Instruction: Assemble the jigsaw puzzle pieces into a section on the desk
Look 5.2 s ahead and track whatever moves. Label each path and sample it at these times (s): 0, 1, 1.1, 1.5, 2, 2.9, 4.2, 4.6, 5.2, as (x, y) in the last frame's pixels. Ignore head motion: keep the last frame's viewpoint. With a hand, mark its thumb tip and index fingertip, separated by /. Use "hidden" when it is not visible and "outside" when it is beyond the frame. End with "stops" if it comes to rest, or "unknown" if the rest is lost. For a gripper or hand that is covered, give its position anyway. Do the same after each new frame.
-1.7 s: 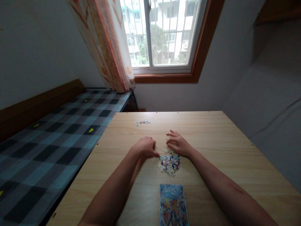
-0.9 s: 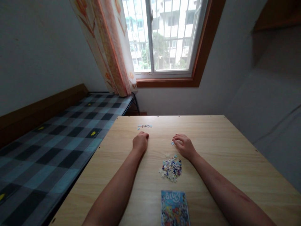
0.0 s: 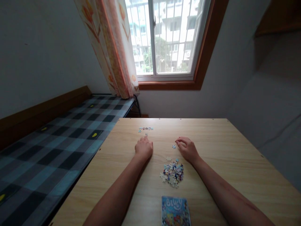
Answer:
left hand: (151, 142)/(146, 137) (148, 137)/(142, 133) (148, 137)/(142, 133) (148, 137)/(143, 133) (142, 136)/(138, 132) (146, 137)/(143, 133) (145, 136)/(142, 133) (146, 134)/(145, 138) (152, 140)/(149, 144)
right hand: (177, 142)/(176, 143) (177, 142)/(176, 143) (177, 142)/(175, 143) (177, 142)/(175, 143) (177, 142)/(175, 143) (176, 143)/(175, 144) (177, 143)/(175, 143) (171, 150)/(170, 151) (170, 157)/(169, 158)

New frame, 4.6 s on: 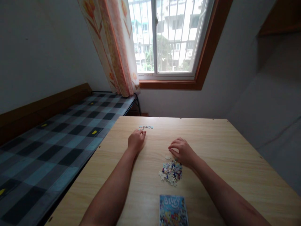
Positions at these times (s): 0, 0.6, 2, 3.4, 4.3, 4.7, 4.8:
pale blue puzzle piece: (168, 158) (168, 157) (159, 145) hidden (151, 137) (150, 134) (148, 132)
left hand: (146, 133)/(145, 136) (151, 138)/(149, 143) (142, 135)/(141, 130) (159, 147)/(158, 149) (157, 143)/(152, 138) (152, 138)/(150, 135) (150, 137)/(148, 133)
right hand: (170, 149)/(169, 150) (169, 156)/(168, 157) (189, 141)/(186, 140) (189, 142)/(186, 142) stops

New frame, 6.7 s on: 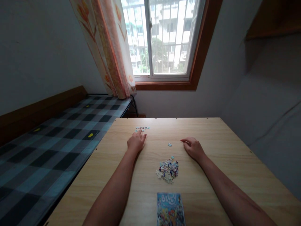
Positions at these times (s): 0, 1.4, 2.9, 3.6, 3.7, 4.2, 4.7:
blue and white puzzle piece: (172, 158) (171, 154) hidden (147, 132) stops
left hand: (145, 135)/(142, 131) (159, 155)/(153, 156) (149, 139)/(150, 140) (150, 138)/(147, 134) stops
right hand: (185, 143)/(181, 142) (175, 153)/(173, 155) (178, 144)/(178, 145) stops

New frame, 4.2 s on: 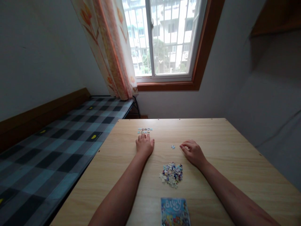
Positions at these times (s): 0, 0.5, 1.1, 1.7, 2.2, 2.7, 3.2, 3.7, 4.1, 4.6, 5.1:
left hand: (153, 140)/(149, 136) (153, 139)/(149, 135) (153, 139)/(149, 135) (153, 139)/(148, 134) (149, 138)/(147, 138) (141, 137)/(139, 132) (140, 138)/(140, 135) (140, 138)/(140, 134) (142, 138)/(142, 134) (145, 138)/(144, 133) unknown
right hand: (181, 146)/(181, 148) (181, 146)/(180, 148) (181, 146)/(180, 148) (181, 146)/(180, 149) (181, 146)/(180, 149) (178, 144)/(176, 141) (157, 132)/(155, 130) (147, 132)/(145, 132) (147, 134)/(145, 134) (151, 131)/(149, 132) (150, 133)/(148, 134)

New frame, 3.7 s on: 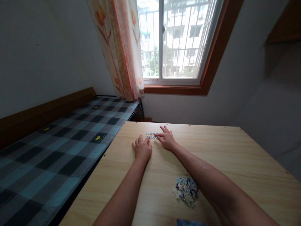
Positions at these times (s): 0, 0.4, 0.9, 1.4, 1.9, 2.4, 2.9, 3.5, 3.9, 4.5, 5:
light blue puzzle piece: hidden hidden hidden hidden hidden hidden hidden hidden (180, 175) (177, 171) (176, 169)
right hand: (156, 137)/(154, 136) (156, 139)/(154, 138) (160, 135)/(158, 136) (159, 137)/(156, 138) (160, 136)/(157, 136) (173, 131)/(171, 132) (196, 151)/(193, 147) (193, 157)/(189, 155) (187, 177)/(181, 174) (190, 165)/(184, 164) (193, 157)/(187, 159)

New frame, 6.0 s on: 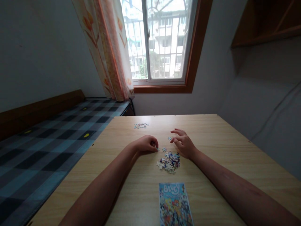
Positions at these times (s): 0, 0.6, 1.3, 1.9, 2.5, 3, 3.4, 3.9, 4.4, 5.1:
blue patterned puzzle piece: (165, 149) (165, 149) (161, 139) (149, 128) stops
left hand: (157, 151)/(157, 149) (158, 147)/(155, 148) (153, 144)/(150, 148) stops
right hand: (173, 139)/(171, 144) (169, 147)/(165, 150) (162, 139)/(161, 139) (149, 127)/(149, 129) (149, 128)/(148, 129) (150, 127)/(148, 128) (152, 113)/(151, 113) (173, 110)/(174, 110) (180, 114)/(179, 114) (184, 153)/(181, 149)

